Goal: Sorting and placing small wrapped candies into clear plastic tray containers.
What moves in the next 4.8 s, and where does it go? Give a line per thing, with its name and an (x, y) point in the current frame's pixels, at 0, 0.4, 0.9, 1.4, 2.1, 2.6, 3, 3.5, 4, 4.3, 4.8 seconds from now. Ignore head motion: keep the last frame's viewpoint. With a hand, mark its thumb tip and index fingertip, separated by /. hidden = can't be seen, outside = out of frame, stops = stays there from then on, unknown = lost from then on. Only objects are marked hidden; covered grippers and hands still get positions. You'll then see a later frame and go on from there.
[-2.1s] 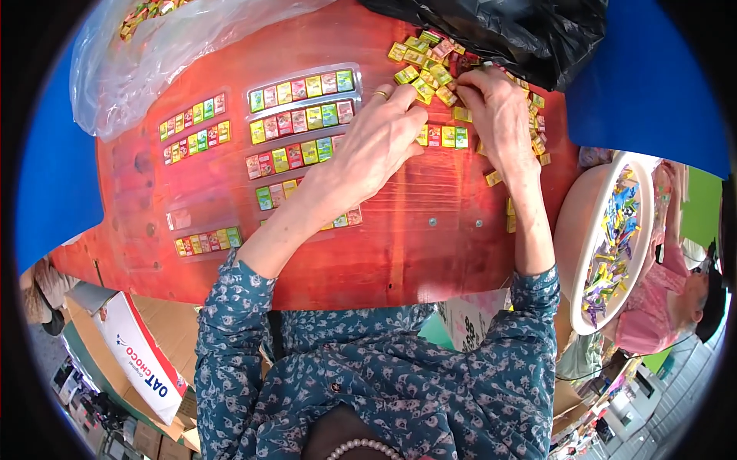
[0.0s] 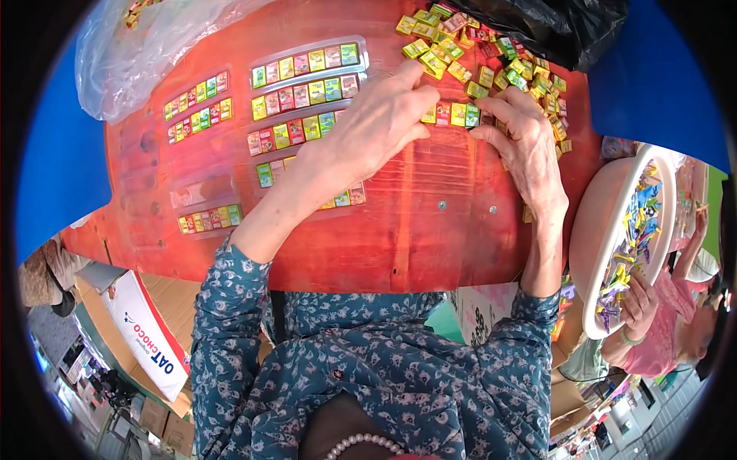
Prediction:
row of wrapped candies: (449, 114) (452, 118) (453, 119) (425, 118) (446, 116) (447, 117) (453, 114) (442, 116) (203, 151) (206, 148) (200, 156)
left hand: (421, 128)/(427, 99) (426, 129)/(422, 112) (418, 127)/(413, 99) (385, 124)/(390, 85) (396, 126)/(402, 101) (414, 125)/(420, 104) (437, 126)/(431, 116) (404, 135)/(394, 127) (202, 160)/(196, 142) (204, 157)/(197, 139) (185, 160)/(179, 146)
right hand: (479, 132)/(481, 104) (480, 138)/(482, 113) (513, 89)/(516, 72) (430, 119)/(413, 101) (494, 141)/(489, 111) (478, 141)/(473, 106) (471, 134)/(470, 105) (453, 129)/(445, 95) (229, 145)/(216, 130) (229, 148)/(216, 132) (239, 146)/(227, 132)

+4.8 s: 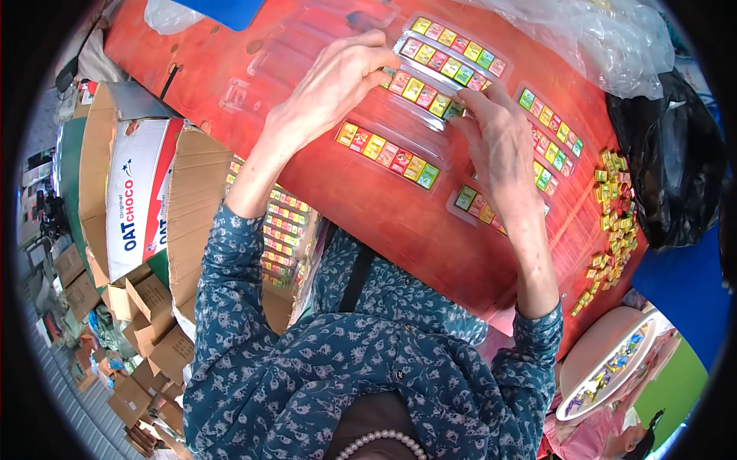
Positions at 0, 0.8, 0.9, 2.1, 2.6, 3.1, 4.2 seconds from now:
left hand: (388, 77)/(396, 60) (394, 91)/(401, 71) (393, 92)/(403, 72) (362, 109)/(367, 75) (521, 156)/(543, 147) (585, 183)/(592, 182) (563, 209)/(578, 198)
right hand: (458, 122)/(461, 102) (468, 122)/(463, 110) (466, 122)/(462, 106) (452, 149)/(453, 132) (594, 216)/(604, 205) (616, 197)/(621, 195) (583, 224)/(595, 205)

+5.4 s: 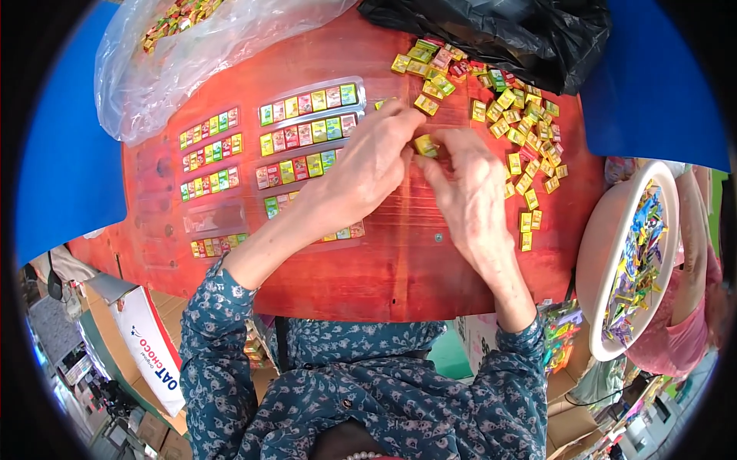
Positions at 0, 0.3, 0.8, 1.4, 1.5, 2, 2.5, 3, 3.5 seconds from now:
red wrapped candy: hidden hidden hidden (461, 94) (446, 117) (419, 142) (419, 142) hidden hidden
left hand: (405, 153)/(422, 125) (413, 161)/(413, 138) (411, 149)/(414, 129) (404, 145)/(415, 120) (400, 142)/(412, 121) (405, 157)/(417, 117) (418, 157)/(409, 135) (427, 159)/(415, 138) (431, 161)/(421, 145)
right hand: (428, 159)/(434, 140) (456, 154)/(461, 139) (466, 81)/(461, 59) (450, 107)/(461, 76) (437, 131)/(442, 93) (438, 133)/(441, 89) (442, 65)/(444, 56) (480, 142)/(492, 134) (471, 164)/(471, 136)

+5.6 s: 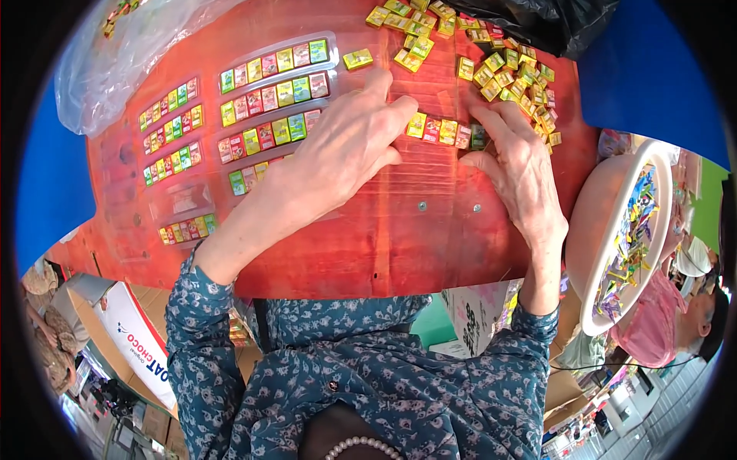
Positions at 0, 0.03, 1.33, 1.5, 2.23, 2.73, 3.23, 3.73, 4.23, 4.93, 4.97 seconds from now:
row of wrapped candies: (440, 131) (441, 132) (464, 140) (444, 131) (429, 135) (434, 151) (146, 235) (150, 222) (150, 225) (161, 217) (161, 218)
left hand: (392, 146)/(400, 110) (390, 146)/(400, 110) (424, 141)/(414, 133) (417, 135)/(406, 131) (416, 140)/(413, 126) (399, 151)/(389, 146) (182, 213)/(168, 187) (179, 203)/(170, 180) (166, 198)/(161, 192) (237, 249)/(206, 181) (238, 250)/(208, 181)
right hand: (474, 155)/(477, 124) (473, 155)/(475, 124) (475, 154)/(481, 102) (481, 147)/(480, 109) (444, 149)/(446, 116) (438, 151)/(432, 115) (200, 204)/(191, 188) (195, 198)/(195, 184) (207, 181)/(195, 172) (243, 192)/(225, 181) (242, 199)/(228, 188)

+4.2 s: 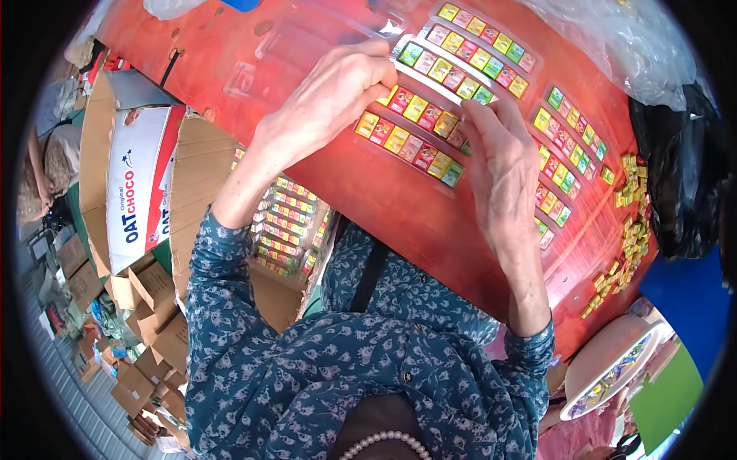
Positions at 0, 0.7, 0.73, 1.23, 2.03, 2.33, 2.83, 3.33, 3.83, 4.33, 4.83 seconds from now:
row of wrapped candies: (424, 113) (427, 117) (428, 118) (409, 106) (428, 110) (428, 111) (427, 111) (438, 114) (426, 110) stops
pink wrapped candy: hidden hidden hidden hidden hidden hidden hidden hidden hidden (620, 263) (591, 236)
left hand: (381, 86)/(385, 77) (414, 202)/(452, 124) (414, 203)/(451, 125) (376, 170)/(423, 109) (410, 192)/(452, 123) unknown
right hand: (469, 131)/(468, 113) (486, 172)/(483, 149) (481, 176)/(480, 157) (424, 158)/(430, 140) (462, 147)/(474, 134) (474, 138)/(480, 130) (487, 141)/(494, 132) (488, 165)/(486, 145) (597, 271)/(613, 264) (613, 263)/(620, 258) (590, 241)/(599, 234)

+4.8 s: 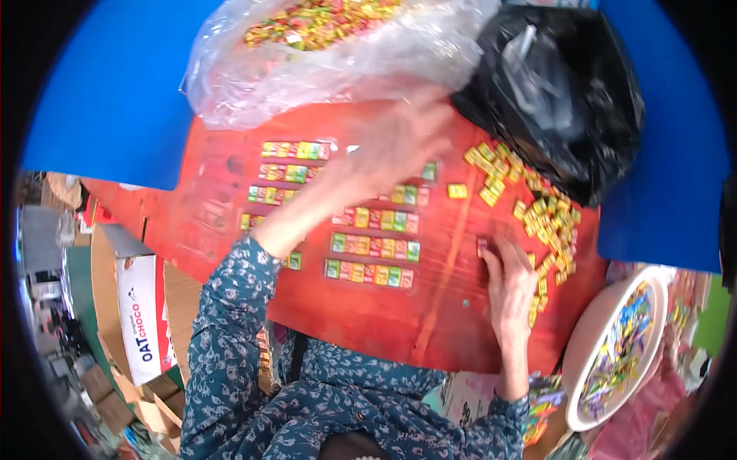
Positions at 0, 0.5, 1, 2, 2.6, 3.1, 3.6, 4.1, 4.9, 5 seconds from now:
clear plastic bag of candies: (328, 48) (328, 42) (308, 44) (322, 56) (327, 68) (352, 67) (349, 75) (298, 63) (314, 56) (314, 56)
handful of wrapped candies: hidden hidden (292, 47) (291, 47) (311, 40) (495, 161) (493, 175) (489, 169) (495, 176) (495, 176)
left hand: (438, 148)/(445, 112) (253, 64)/(247, 51) (307, 60)/(297, 30) (295, 28)/(302, 33) outside (503, 154)/(500, 145) (379, 155)/(398, 137) (326, 68)/(347, 52) (350, 89)/(367, 73) (395, 139)/(407, 124)
right hand: (487, 251)/(494, 238) (372, 150)/(364, 137) (297, 112)/(290, 80) (275, 59)/(297, 36) (332, 13)/outside (468, 150)/(507, 143) (496, 228)/(505, 195) (447, 222)/(460, 183) (494, 256)/(502, 238) (480, 244)/(489, 226)

